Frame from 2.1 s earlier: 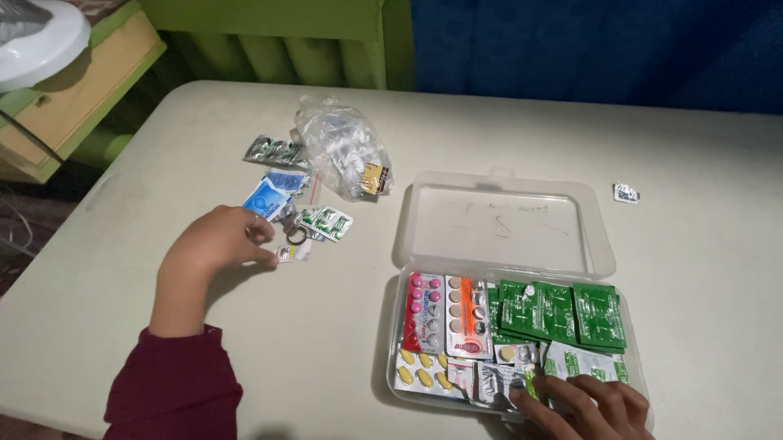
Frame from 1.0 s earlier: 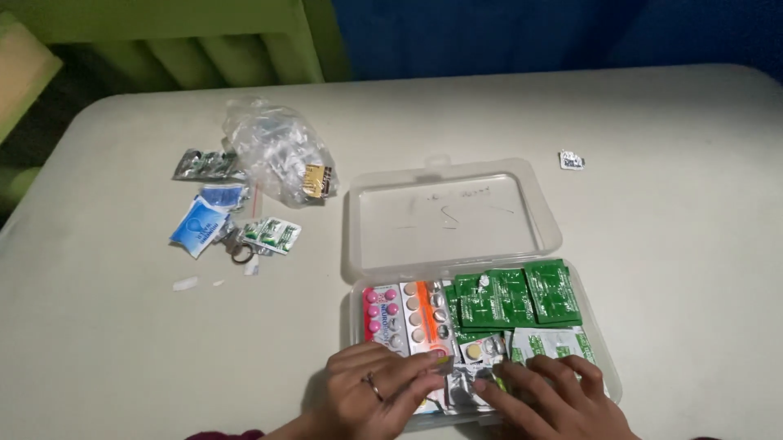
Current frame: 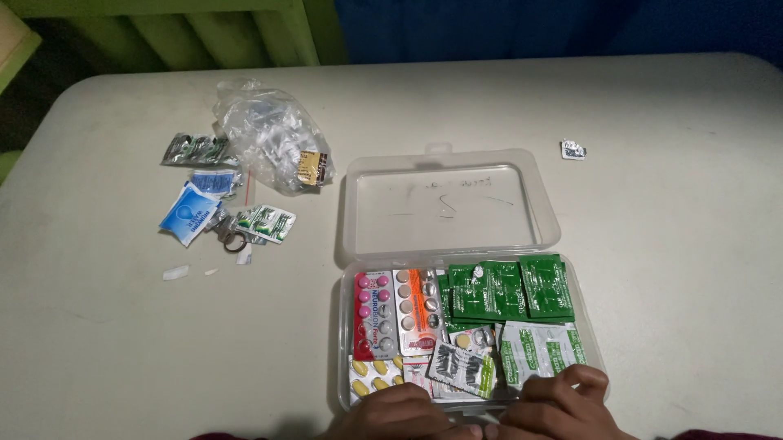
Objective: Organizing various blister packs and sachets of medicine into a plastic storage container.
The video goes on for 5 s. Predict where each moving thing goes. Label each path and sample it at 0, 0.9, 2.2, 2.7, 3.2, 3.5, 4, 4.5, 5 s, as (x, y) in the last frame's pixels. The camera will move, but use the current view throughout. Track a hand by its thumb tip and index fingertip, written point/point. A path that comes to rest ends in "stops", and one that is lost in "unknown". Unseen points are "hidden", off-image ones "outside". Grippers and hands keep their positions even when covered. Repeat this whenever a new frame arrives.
small white and yellow pill packet: hidden (446, 417) (487, 347) (472, 334) (483, 341) (468, 332) stops
blue and white sachet: (188, 214) (188, 214) (188, 214) (188, 214) (188, 214) (188, 214) (188, 214) (154, 222) (146, 226)
small zip bag of blue packets: (215, 182) (215, 182) (215, 182) (215, 182) (215, 182) (215, 182) (215, 182) (215, 182) (201, 190)
left hand: outside/(473, 430) (423, 424)/(434, 400) (471, 363)/(483, 335) (465, 359)/(466, 325) (455, 356)/(482, 344) (385, 301)/(398, 288) (161, 213)/(135, 188) (165, 231)/(169, 214) (196, 211)/(186, 169)
right hand: (505, 438)/(493, 432) (497, 414)/(481, 387) (498, 412)/(474, 384) (493, 416)/(475, 385) (494, 401)/(475, 379) (491, 398)/(475, 376) (489, 395)/(469, 371) stops

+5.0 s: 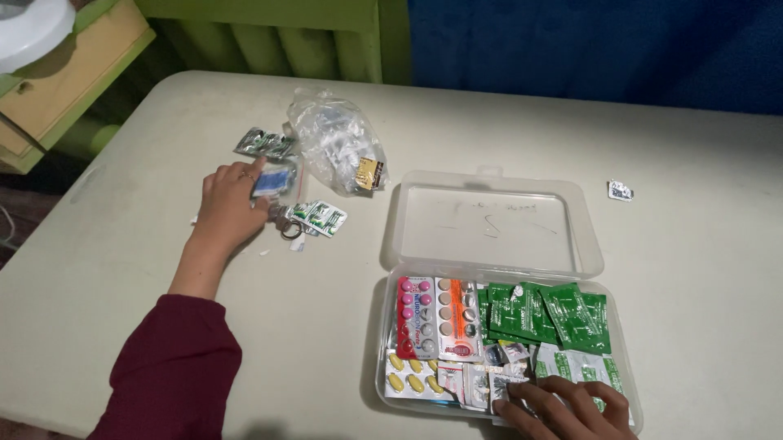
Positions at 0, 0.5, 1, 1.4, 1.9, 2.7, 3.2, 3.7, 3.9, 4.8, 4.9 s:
small zip bag of blue packets: (274, 183) (266, 167) (429, 265) (408, 254) (401, 249) (404, 255) (407, 264) (428, 326) (429, 332) (426, 316) (425, 316)
left hand: (267, 201)/(264, 162) (281, 192)/(263, 157) (419, 294)/(423, 266) (401, 274)/(402, 254) (396, 267)/(399, 248) (395, 271)/(402, 252) (404, 285)/(402, 253) (454, 373)/(426, 319) (448, 375)/(419, 315) (423, 364)/(422, 333) (423, 364)/(419, 335)
right hand: (521, 424)/(503, 397) (521, 423)/(502, 397) (521, 424)/(504, 400) (519, 420)/(504, 400) (521, 426)/(504, 403) (576, 380)/(580, 317) (575, 371)/(577, 313) (572, 372)/(570, 315) (572, 373)/(572, 319) (571, 373)/(564, 315) (572, 372)/(565, 315)

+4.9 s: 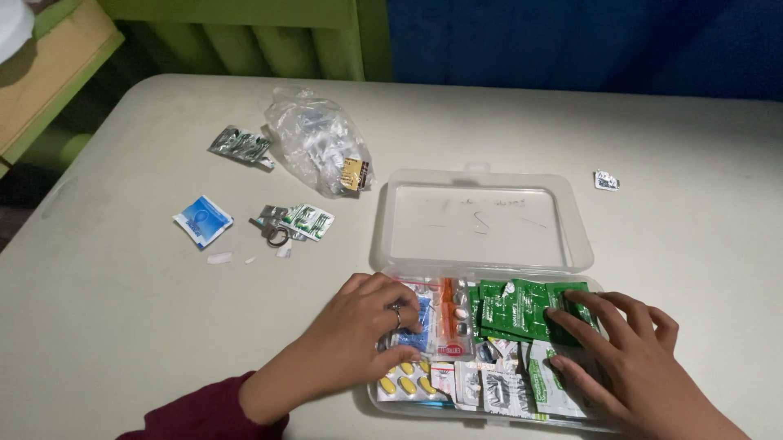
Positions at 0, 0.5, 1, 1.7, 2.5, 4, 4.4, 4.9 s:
green and white blister pack: (308, 221) (308, 221) (294, 216) (225, 193) (288, 287) stops
small silver blister piece: (267, 218) (267, 218) hidden hidden (249, 227) hidden (447, 380) (450, 327)
left hand: (414, 364)/(409, 335) (368, 286)/(371, 266) (294, 233)/(292, 187) (208, 196)/(213, 175) (247, 234)/(262, 202) (371, 313)/(388, 299) (435, 411)/(452, 409) (432, 339)/(448, 334)
right hand: (562, 364)/(553, 307) (560, 363)/(551, 306) (559, 362)/(551, 306) (555, 360)/(547, 304) (552, 361)/(539, 304) (549, 367)/(539, 308) stops

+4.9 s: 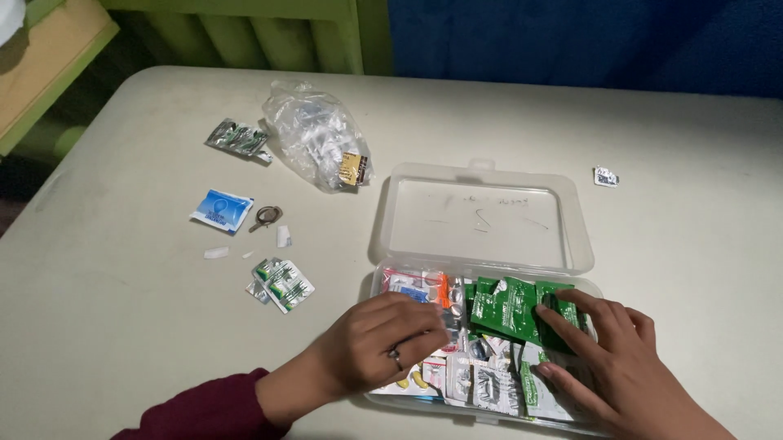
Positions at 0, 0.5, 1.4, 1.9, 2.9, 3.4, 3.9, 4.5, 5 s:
green and white blister pack: (284, 284) (284, 284) (284, 284) (284, 284) (293, 273) (252, 243) (238, 305) (265, 332) (354, 374)
small silver blister piece: (448, 328) (462, 335) (500, 354) (501, 365) (494, 358) stops
small blister pack with orange stripe: (258, 291) (258, 291) (258, 291) (258, 291) (258, 291) (258, 291) (271, 278) (313, 331) (405, 375)
left hand: (430, 339)/(446, 335) (424, 348)/(461, 344) (495, 369)/(494, 357) (489, 393)/(501, 378) (296, 302)/(284, 253) (269, 239)/(263, 232) (267, 298)/(241, 284) (300, 326)/(304, 317) (376, 382)/(377, 367)

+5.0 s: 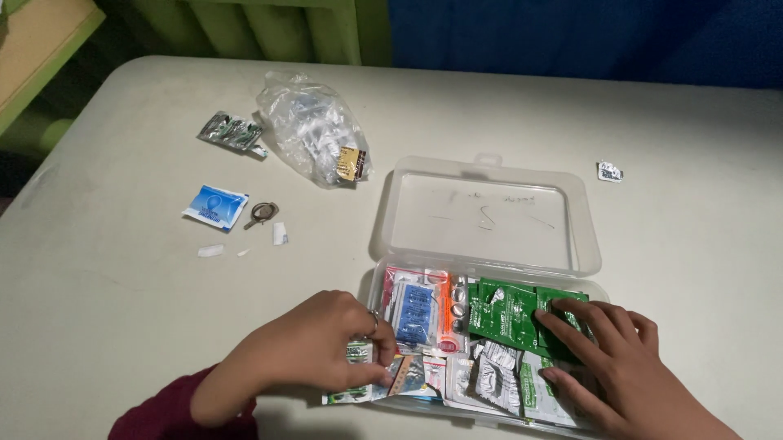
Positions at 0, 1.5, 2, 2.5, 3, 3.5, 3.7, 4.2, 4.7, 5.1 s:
green and white blister pack: (355, 373) (438, 378) (447, 381) (448, 381) (439, 381) stops
small blister pack with orange stripe: (407, 374) hidden hidden hidden (393, 368) stops
gold and brown sachet: (351, 163) (351, 163) (351, 163) (351, 163) (351, 163) (340, 183) (375, 231) (423, 314) (429, 281) (458, 325)
left hand: (377, 381)/(378, 365) (423, 405)/(422, 381) (413, 390)/(433, 379) (419, 399)/(428, 390) (353, 211)/(351, 180) (332, 189)/(338, 183) (347, 238)/(351, 236) (411, 320)/(411, 266) (420, 308)/(423, 266) (443, 346)/(454, 309)

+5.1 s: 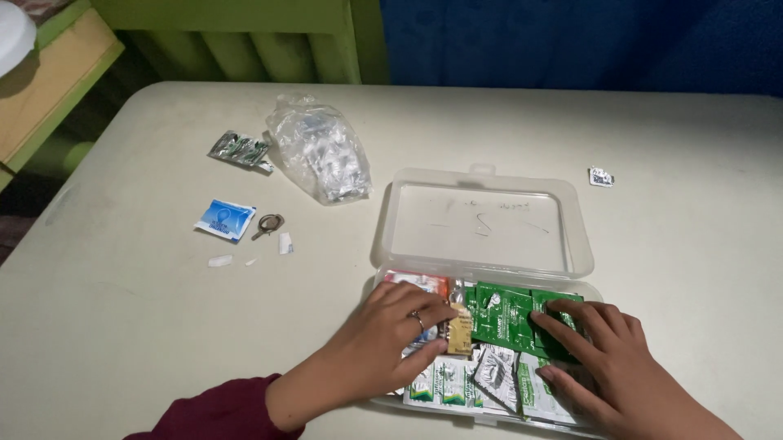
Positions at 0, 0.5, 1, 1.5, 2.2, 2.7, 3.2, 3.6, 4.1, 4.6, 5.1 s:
gold and brown sachet: (458, 330) (458, 310) (454, 301) stops
bunch of silver and green foil strips: (240, 150) (240, 150) (240, 150) (240, 150) (260, 185) (293, 220) (280, 220) (302, 267) (359, 260) (353, 257) (352, 256)
left hand: (442, 349)/(452, 314) (445, 354)/(453, 324) (450, 361)/(456, 320) (284, 194)/(277, 174) (267, 193)/(248, 161) (284, 230)/(302, 204) (251, 191)/(260, 194) (258, 229)/(328, 244) (356, 254)/(388, 234) (357, 253)/(344, 216) (353, 251)/(345, 229)

